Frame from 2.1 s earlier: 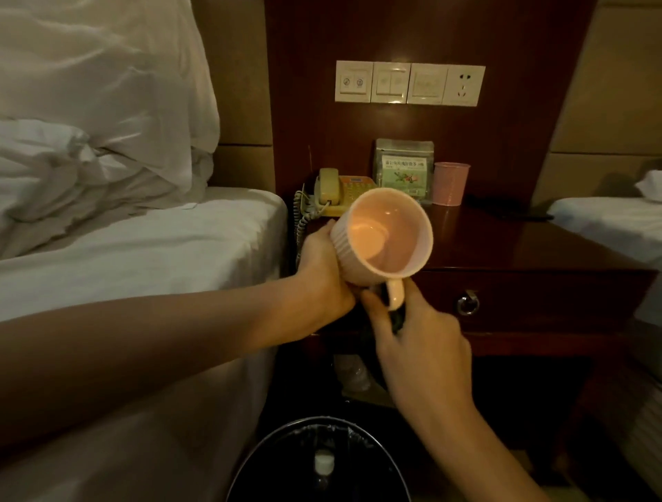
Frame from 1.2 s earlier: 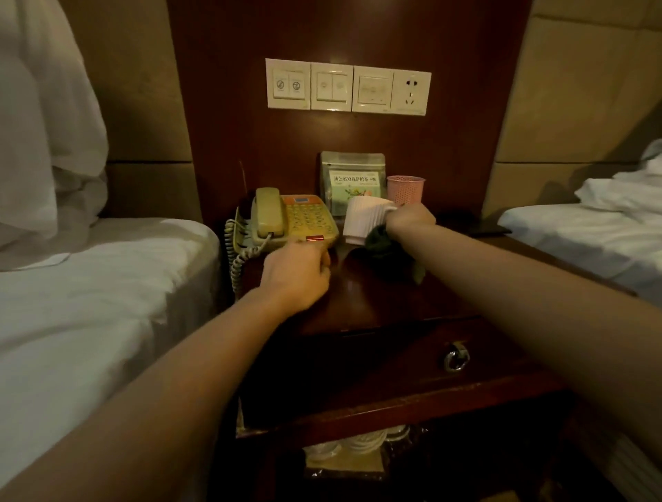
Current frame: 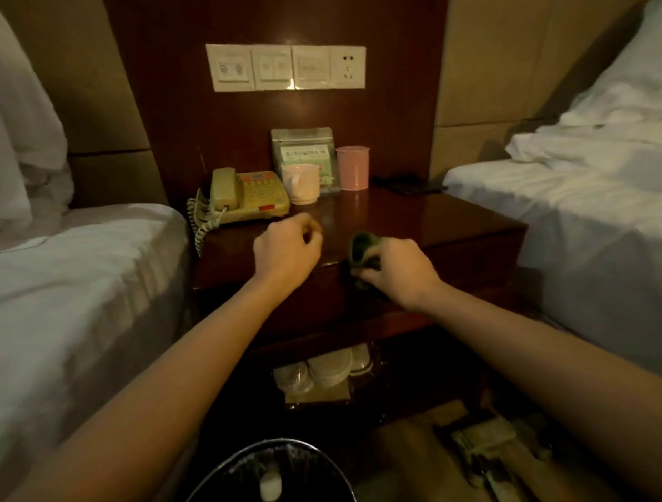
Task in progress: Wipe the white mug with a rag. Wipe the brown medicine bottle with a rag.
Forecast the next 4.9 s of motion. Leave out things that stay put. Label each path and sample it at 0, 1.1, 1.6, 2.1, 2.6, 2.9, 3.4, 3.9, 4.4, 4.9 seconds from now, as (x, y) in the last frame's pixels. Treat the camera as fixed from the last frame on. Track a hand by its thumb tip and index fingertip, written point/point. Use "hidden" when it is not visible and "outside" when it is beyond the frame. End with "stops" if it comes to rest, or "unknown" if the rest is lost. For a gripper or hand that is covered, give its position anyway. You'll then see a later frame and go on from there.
dark green rag: (363, 256) outside outside outside outside outside outside outside outside outside
left hand: (316, 228)/(321, 229) outside outside outside outside outside outside outside outside outside
right hand: (354, 272)/(353, 268) outside outside outside outside outside outside outside outside outside

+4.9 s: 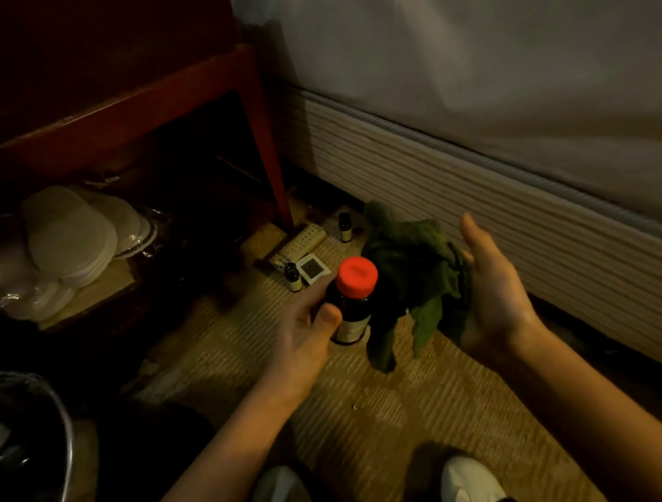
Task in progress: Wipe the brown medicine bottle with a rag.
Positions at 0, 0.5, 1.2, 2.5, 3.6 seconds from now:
dark green rag: (414, 277) (413, 337) (392, 310) (374, 271) (420, 366)
brown medicine bottle with red cap: (352, 303) (365, 317) (371, 290) (367, 295) (382, 342)
left hand: (351, 305)/(366, 269) (345, 279)/(391, 282) (356, 278)/(393, 304) (385, 288)/(368, 305) (382, 259)/(369, 300)
right hand: (456, 220)/(395, 242) (390, 297)/(359, 279) (351, 279)/(363, 260) (338, 314)/(377, 303) (348, 307)/(339, 325)

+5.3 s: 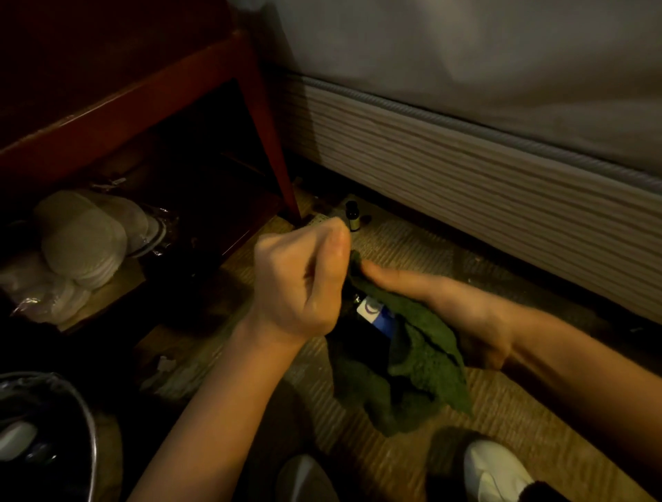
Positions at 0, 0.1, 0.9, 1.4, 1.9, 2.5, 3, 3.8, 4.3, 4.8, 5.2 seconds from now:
dark green rag: hidden (398, 358) (399, 314) (383, 308) (422, 313) (382, 264) (418, 222) outside outside outside outside
brown medicine bottle with red cap: hidden (369, 317) hidden hidden (365, 274) (333, 239) (287, 143) outside outside outside outside

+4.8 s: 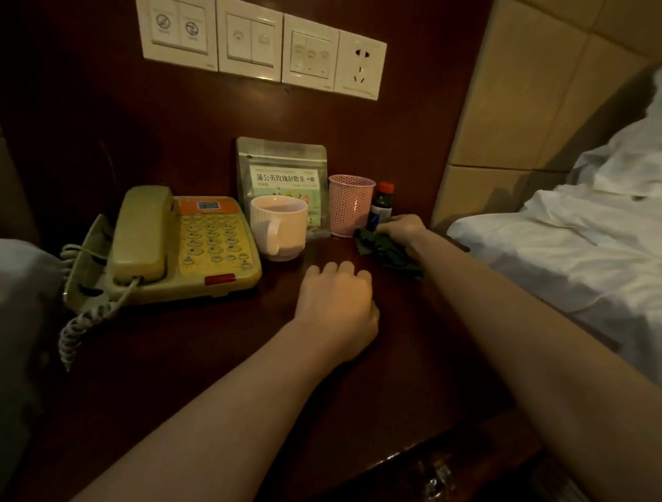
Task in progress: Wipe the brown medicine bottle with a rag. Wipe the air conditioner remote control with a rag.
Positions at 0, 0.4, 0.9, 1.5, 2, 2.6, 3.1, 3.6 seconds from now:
dark green rag: (386, 252) (376, 250) (368, 261) outside outside outside outside outside
left hand: (379, 294)/(367, 276) (380, 296)/(369, 276) (375, 289)/(361, 275) (628, 461)/(619, 448) outside outside outside outside
right hand: (374, 230)/(385, 226) (371, 229)/(381, 230) (373, 254)/(373, 248) outside outside outside outside outside

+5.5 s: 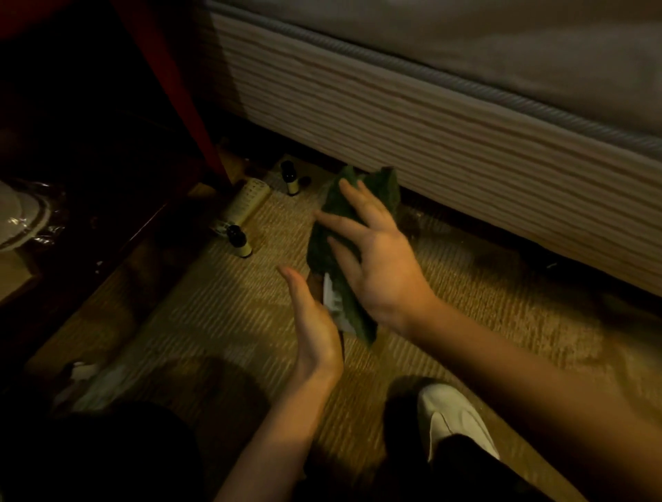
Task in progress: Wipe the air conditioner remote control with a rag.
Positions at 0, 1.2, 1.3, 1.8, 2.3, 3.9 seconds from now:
dark green rag: (346, 243) (331, 242) (314, 269) (346, 327) (311, 308) (356, 351)
white air conditioner remote: (337, 298) (309, 247) (290, 224) (298, 276) (288, 296) (300, 319)
left hand: (284, 251)/(325, 245) (287, 250)/(316, 245) (268, 248)/(297, 237) (243, 240)/(280, 241) (261, 243)/(240, 228) (236, 236)/(268, 211)
right hand: (329, 240)/(315, 209) (325, 216)/(317, 192) (314, 259)/(301, 236) (325, 299)/(309, 288) (302, 288)/(293, 261) (323, 281)/(293, 298)

